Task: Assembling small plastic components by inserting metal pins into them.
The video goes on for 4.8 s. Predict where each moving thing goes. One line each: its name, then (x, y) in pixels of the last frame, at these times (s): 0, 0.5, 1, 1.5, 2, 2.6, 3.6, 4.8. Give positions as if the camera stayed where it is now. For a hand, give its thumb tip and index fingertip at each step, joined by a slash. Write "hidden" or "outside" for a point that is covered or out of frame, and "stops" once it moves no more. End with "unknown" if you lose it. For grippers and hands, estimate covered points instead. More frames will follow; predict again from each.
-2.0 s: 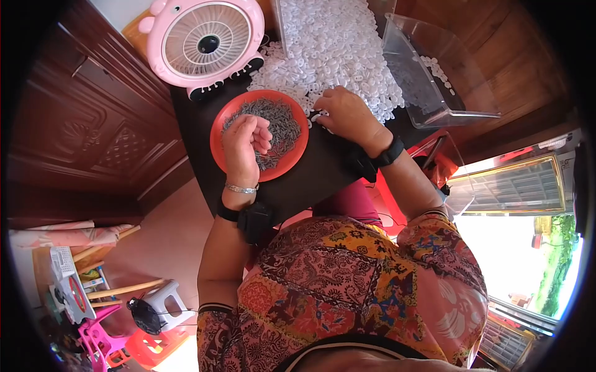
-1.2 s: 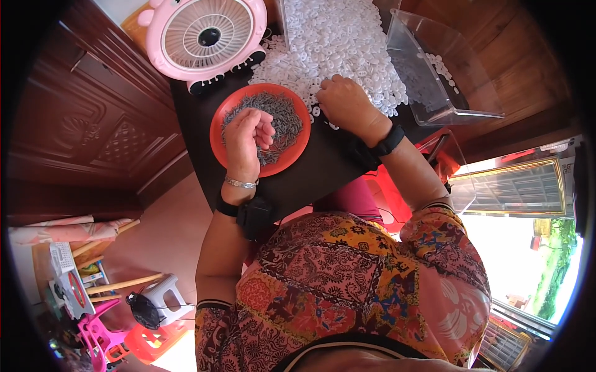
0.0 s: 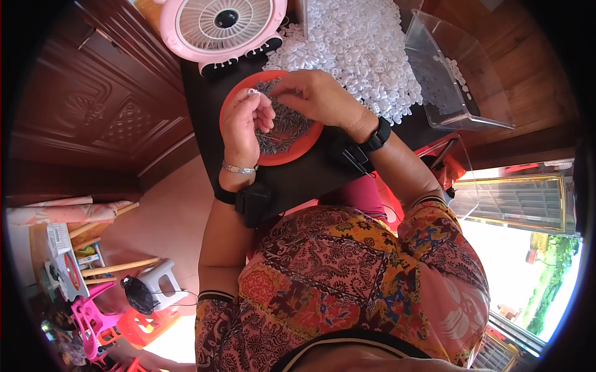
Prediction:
small white plastic insert: (252, 92) (262, 97) (251, 93) (257, 95) (258, 94) (277, 103) (274, 99) (272, 101)
left hand: (256, 95)/(268, 105) (258, 97)/(270, 108) (249, 95)/(260, 109) (252, 97)/(262, 110) (256, 96)/(262, 106) (274, 105)/(281, 110) (273, 100)/(280, 106) (270, 101)/(278, 108)
right hand: (284, 102)/(278, 96) (286, 109)/(285, 104) (285, 122)/(286, 117) (288, 132)/(287, 125) (281, 129)/(283, 124) (279, 98)/(282, 108) (284, 88)/(282, 95) (289, 83)/(291, 82)

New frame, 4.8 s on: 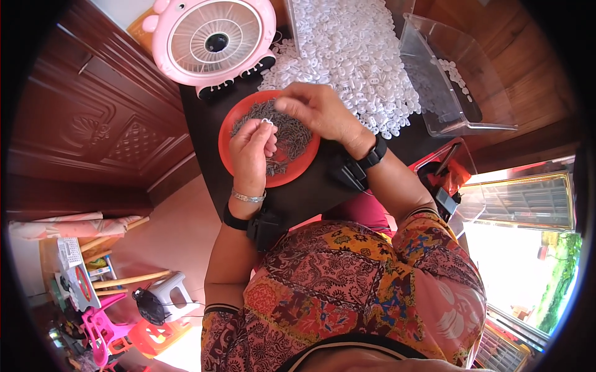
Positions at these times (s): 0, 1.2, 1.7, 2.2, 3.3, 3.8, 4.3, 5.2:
small white plastic insert: (267, 122) (257, 117) (255, 117) (265, 120) (266, 121) (267, 127) (270, 128) hidden
left hand: (265, 123)/(274, 129) (251, 118)/(263, 123) (250, 120)/(263, 126) (261, 121)/(271, 127) (260, 121)/(271, 122) (256, 119)/(270, 124) (258, 122)/(272, 126) (246, 117)/(260, 119)
right hand: (283, 103)/(285, 101) (277, 122)/(272, 119) (277, 120)/(270, 116) (280, 108)/(274, 103) (271, 133)/(266, 113) (268, 138)/(263, 115) (269, 136)/(264, 121) (430, 35)/(438, 23)

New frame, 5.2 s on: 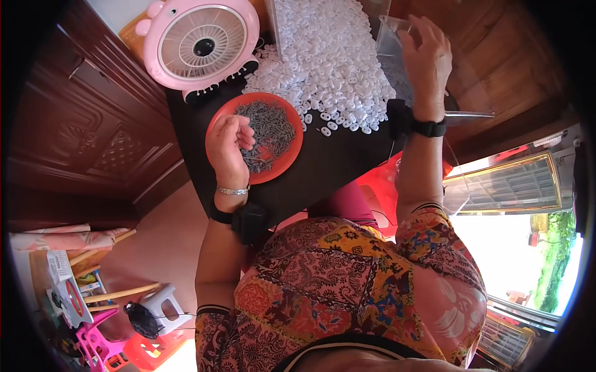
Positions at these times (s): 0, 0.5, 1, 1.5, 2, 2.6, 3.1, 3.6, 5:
left hand: (231, 118)/(244, 120) (232, 118)/(243, 121) (237, 118)/(249, 122) (239, 118)/(250, 123) (242, 118)/(252, 123) (258, 122)/(263, 126) (254, 122)/(258, 126) (249, 124)/(254, 128) (259, 130)/(261, 130)
right hand: (402, 32)/(408, 20) (330, 103)/(328, 100) (321, 96)/(320, 94) (323, 96)/(322, 97) (319, 92)/(319, 92) (267, 118)/(269, 117) (278, 126)/(280, 123) (270, 109)/(274, 120) (268, 119)/(269, 122)

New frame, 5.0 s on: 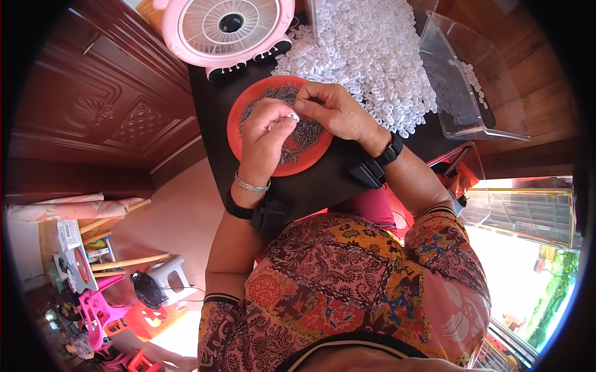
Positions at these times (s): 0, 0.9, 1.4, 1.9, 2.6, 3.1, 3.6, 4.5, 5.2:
small white plastic insert: (293, 116) (282, 114) (278, 112) (285, 115) (279, 113) (280, 114) (297, 121) (288, 114) (287, 113)
left hand: (288, 119)/(290, 119) (274, 112)/(282, 119) (276, 112)/(281, 115) (278, 115)/(286, 118) (268, 112)/(279, 116) (270, 113)/(280, 117) (293, 124)/(295, 127) (282, 115)/(290, 117) (288, 115)/(290, 121)

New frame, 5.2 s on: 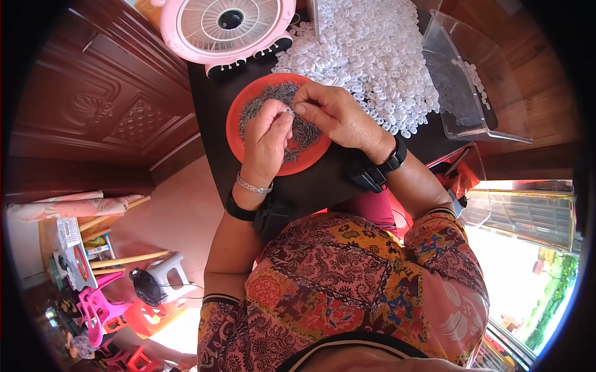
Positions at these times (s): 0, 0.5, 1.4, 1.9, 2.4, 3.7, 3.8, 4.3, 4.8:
small white plastic insert: (288, 111) (288, 112) (279, 106) (283, 108) (277, 104) (282, 109) stops
left hand: (288, 113)/(290, 119) (290, 114)/(292, 118) (278, 107)/(281, 113) (281, 107)/(283, 114) (270, 106)/(279, 107) (280, 111)/(283, 116) stops
right hand: (300, 110)/(299, 106) (300, 109)/(299, 106) (346, 74)/(343, 70) (351, 74)/(350, 73) (305, 93)/(303, 88) (300, 97)/(297, 92) (299, 99)/(296, 93) (300, 101)/(297, 96) (299, 104)/(296, 98)

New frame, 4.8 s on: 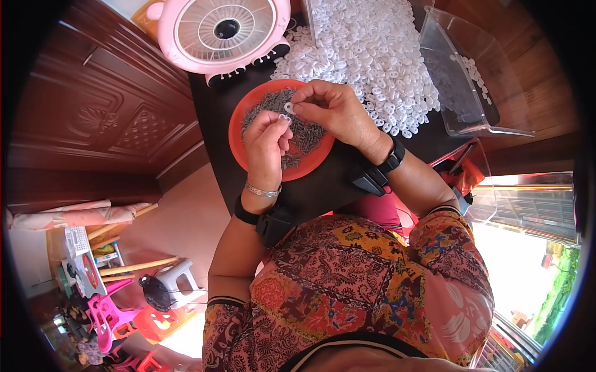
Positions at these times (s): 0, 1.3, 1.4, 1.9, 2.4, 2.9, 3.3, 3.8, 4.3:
left hand: (282, 119)/(287, 123) (279, 117)/(286, 119) (277, 116)/(286, 118) (278, 114)/(290, 118) (276, 116)/(291, 122) (272, 117)/(286, 123) (264, 113)/(278, 110) (268, 112)/(282, 113) (273, 113)/(288, 114)
right hand: (299, 110)/(296, 104) (292, 127)/(288, 110) (291, 127)/(289, 108) (289, 130)/(285, 107) (290, 131)/(286, 114) (285, 133)/(285, 122) (407, 36)/(421, 16) (358, 85)/(357, 83) (370, 100)/(371, 100)

